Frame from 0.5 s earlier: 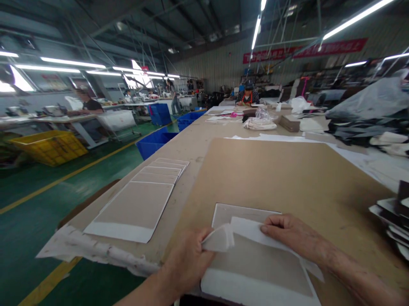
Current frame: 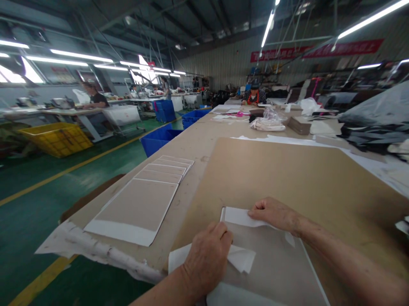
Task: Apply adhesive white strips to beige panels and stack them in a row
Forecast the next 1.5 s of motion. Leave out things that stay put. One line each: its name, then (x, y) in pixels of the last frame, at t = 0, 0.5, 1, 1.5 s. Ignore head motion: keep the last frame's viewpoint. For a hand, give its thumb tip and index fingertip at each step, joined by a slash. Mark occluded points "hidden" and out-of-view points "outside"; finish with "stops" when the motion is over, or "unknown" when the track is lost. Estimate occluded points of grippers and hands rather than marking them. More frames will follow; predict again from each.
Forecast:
left hand: (225, 244)/(229, 247) (221, 253)/(232, 221) (219, 248)/(232, 220) (218, 244)/(231, 220)
right hand: (250, 215)/(259, 222) (249, 214)/(256, 221) (276, 217)/(278, 218) (283, 220)/(285, 217)

